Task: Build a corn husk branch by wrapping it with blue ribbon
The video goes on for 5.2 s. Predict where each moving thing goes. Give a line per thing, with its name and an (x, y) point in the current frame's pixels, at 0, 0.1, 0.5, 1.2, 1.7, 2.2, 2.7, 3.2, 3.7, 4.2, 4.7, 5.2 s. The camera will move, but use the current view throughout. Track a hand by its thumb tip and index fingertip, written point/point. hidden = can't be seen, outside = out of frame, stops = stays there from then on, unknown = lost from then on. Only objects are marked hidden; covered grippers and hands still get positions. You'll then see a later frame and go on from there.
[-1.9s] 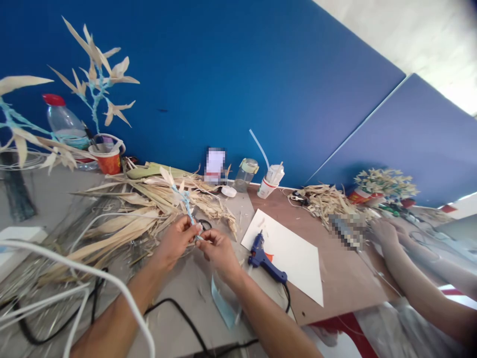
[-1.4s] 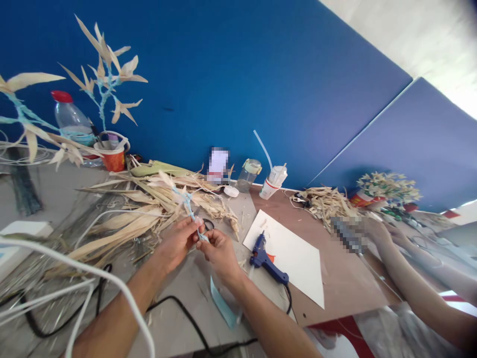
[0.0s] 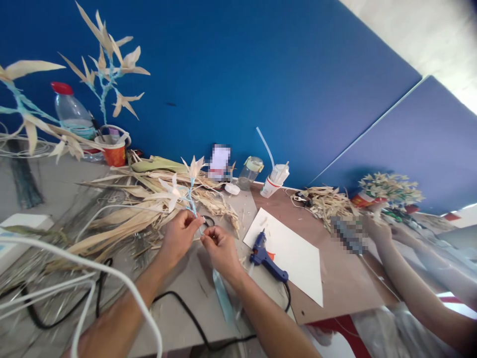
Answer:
left hand: (204, 218)/(198, 222) (205, 217)/(202, 224) (208, 219)/(209, 218) (209, 221)/(208, 221) (204, 219)/(201, 219) (206, 219)/(200, 219) (205, 219)/(198, 221) (205, 221)/(201, 216) (203, 222)/(200, 217) (207, 221)/(203, 223) (202, 217)/(198, 222) (201, 215)/(198, 217)

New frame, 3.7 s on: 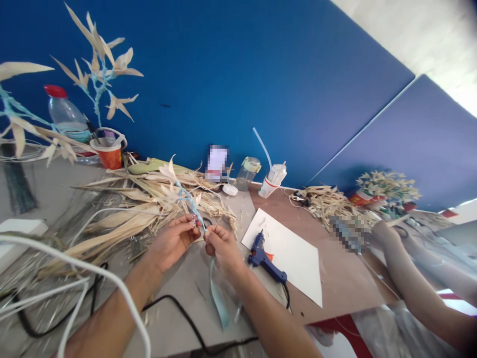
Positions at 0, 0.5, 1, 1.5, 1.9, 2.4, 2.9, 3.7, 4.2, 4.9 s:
corn husk branch with blue-wrapped stem: (192, 204) (189, 202) (184, 203) (185, 205) (187, 205) (185, 206) (188, 207) (184, 209) (181, 208) (190, 212)
light blue ribbon: (215, 292) (219, 291) (219, 291) (219, 292) (218, 291) (219, 290) (218, 288) (220, 290) (221, 284) (228, 288)
right hand: (204, 232)/(208, 237) (202, 237)/(201, 240) (200, 240)/(202, 244) (198, 240)/(201, 246) (199, 242)/(200, 245) (202, 240)/(203, 244) (201, 241)/(202, 245) (199, 241)/(204, 244) (201, 240)/(207, 245) (213, 245)/(217, 247)

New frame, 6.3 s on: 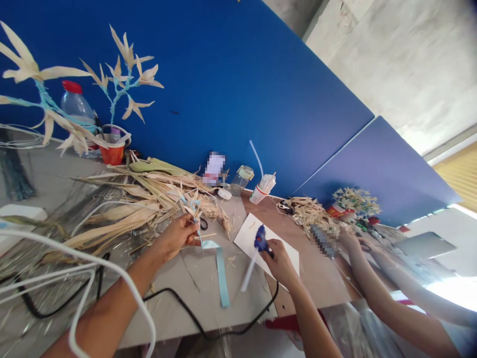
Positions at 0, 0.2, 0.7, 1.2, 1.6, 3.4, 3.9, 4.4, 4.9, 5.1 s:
blue hot glue gun: (262, 244) (286, 238) (236, 245) (232, 247) (229, 245) (228, 248) (226, 251) (229, 254) (247, 260) (246, 262)
right hand: (260, 250)/(261, 246) (286, 241)/(276, 240) (235, 254)/(226, 258) (226, 253)/(223, 261) (223, 253)/(223, 261) (222, 262)/(223, 270) (222, 263)/(220, 267) (226, 264)/(228, 271) (251, 272)/(249, 259) (255, 270)/(251, 253)

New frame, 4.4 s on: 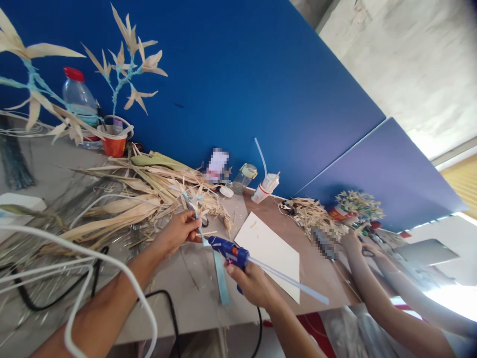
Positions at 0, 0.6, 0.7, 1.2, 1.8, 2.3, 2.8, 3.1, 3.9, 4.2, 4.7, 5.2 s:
corn husk branch with blue-wrapped stem: (195, 208) (195, 208) (196, 209) (192, 204) (185, 198) stops
light blue ribbon: (221, 271) (220, 267) (221, 267) (214, 261) (194, 257) (195, 257) (195, 257) (194, 256) stops
blue hot glue gun: (232, 254) (248, 259) (247, 262) (247, 250) stops
left hand: (209, 222)/(198, 225) (210, 222)/(198, 225) (211, 224)/(201, 224) (204, 220)/(196, 219) (193, 212)/(189, 210) (190, 210)/(187, 209) (191, 212)/(188, 210) (193, 212)/(189, 211) (196, 214)/(192, 213) (197, 213)/(192, 213) (195, 212)/(190, 211) (193, 211)/(189, 209)
right hand: (228, 264)/(229, 271) (251, 272)/(249, 258) (255, 270)/(252, 252) (217, 227)/(211, 225) (200, 218)/(202, 227) (198, 213)/(199, 214) (207, 201)/(208, 215) (217, 202)/(216, 205) (224, 199)/(219, 203) (233, 196)/(231, 187) (206, 201)/(200, 202) (194, 201)/(190, 198)

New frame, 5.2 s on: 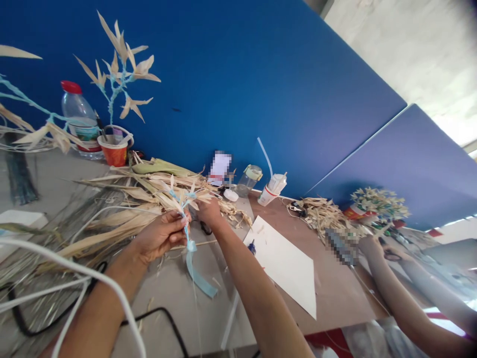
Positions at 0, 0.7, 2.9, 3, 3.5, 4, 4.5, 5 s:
small corn husk piece: hidden hidden hidden (241, 214) (216, 224) (202, 225) (201, 225) (197, 233)
right hand: (197, 207)/(193, 204) (213, 196)/(209, 204) unknown

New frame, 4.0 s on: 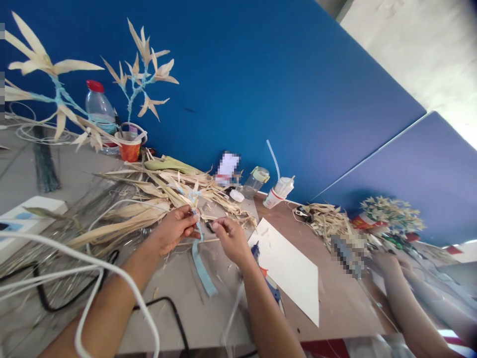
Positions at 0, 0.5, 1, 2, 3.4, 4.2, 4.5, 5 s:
light blue ribbon: (199, 266) (200, 267) (202, 269) (223, 286) (226, 298) (221, 308) (221, 302) (224, 300)
left hand: (205, 217)/(198, 219) (207, 216)/(200, 218) (208, 220)/(198, 222) (211, 219)/(204, 223) (208, 221)/(202, 228) (212, 226)/(202, 231) (212, 225)/(202, 231) (217, 228)/(207, 233)
right hand: (214, 226)/(211, 229) (216, 225)/(211, 229) (205, 232)/(200, 229) (217, 218)/(210, 224) (206, 233)/(210, 231) (207, 237)/(208, 241) (202, 238)/(208, 237) (208, 233)/(209, 240)

